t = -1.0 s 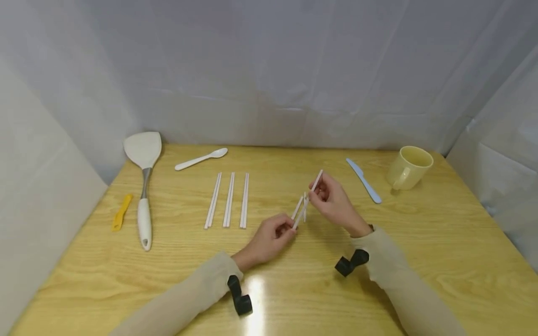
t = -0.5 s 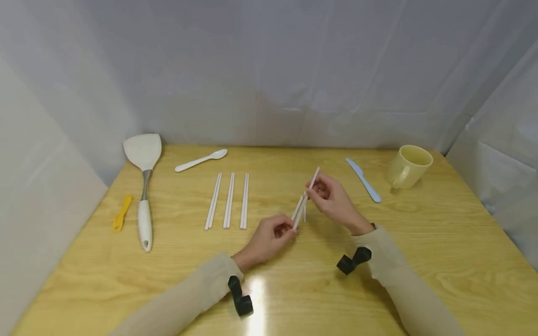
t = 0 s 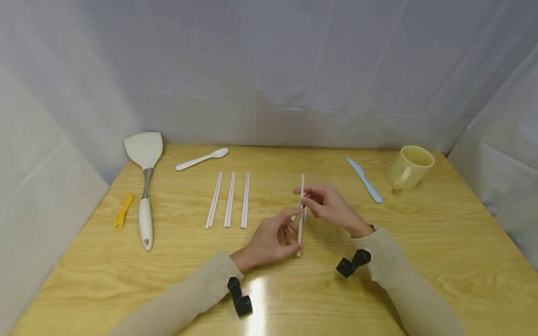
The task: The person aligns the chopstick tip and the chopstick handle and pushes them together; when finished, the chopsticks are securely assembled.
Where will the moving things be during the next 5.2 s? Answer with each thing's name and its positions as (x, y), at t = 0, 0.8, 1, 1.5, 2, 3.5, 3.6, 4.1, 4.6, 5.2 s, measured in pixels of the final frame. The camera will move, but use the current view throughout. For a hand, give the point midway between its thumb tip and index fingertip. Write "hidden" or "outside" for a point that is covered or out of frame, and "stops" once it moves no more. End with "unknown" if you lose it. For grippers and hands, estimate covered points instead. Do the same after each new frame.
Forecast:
white chopstick: (301, 214) (289, 209) (281, 203) (267, 201) stops
white chopstick tip: (305, 211) (305, 211) (305, 211) (305, 211) (305, 211) (313, 206) (315, 206) (323, 206) (324, 193) (322, 179)
left hand: (294, 227) (285, 221) (278, 215) (263, 210) (258, 214) (280, 222) (279, 221) (280, 216) (287, 215) (298, 226)
right hand: (289, 196) (300, 189) (299, 191) (302, 194) (307, 193) (305, 207) (309, 208) (317, 209) (312, 193) (310, 175)

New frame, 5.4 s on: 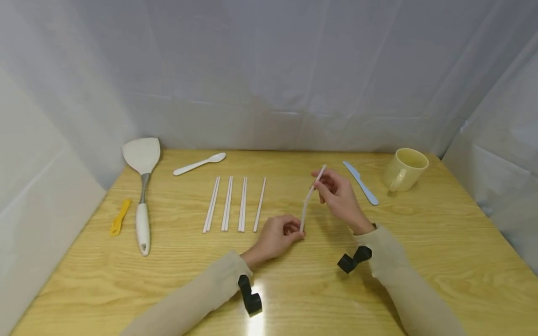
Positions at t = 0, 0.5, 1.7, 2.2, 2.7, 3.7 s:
white chopstick handle: (303, 217) (304, 218) (301, 219) (307, 227) (303, 235) (275, 222)
white chopstick tip: (317, 182) (316, 183) (312, 186) (312, 189) (306, 195) (275, 194)
left hand: (296, 229) (296, 231) (294, 232) (299, 226) (299, 226) (271, 216)
right hand: (305, 179) (304, 179) (300, 189) (299, 190) (295, 196) (302, 200)

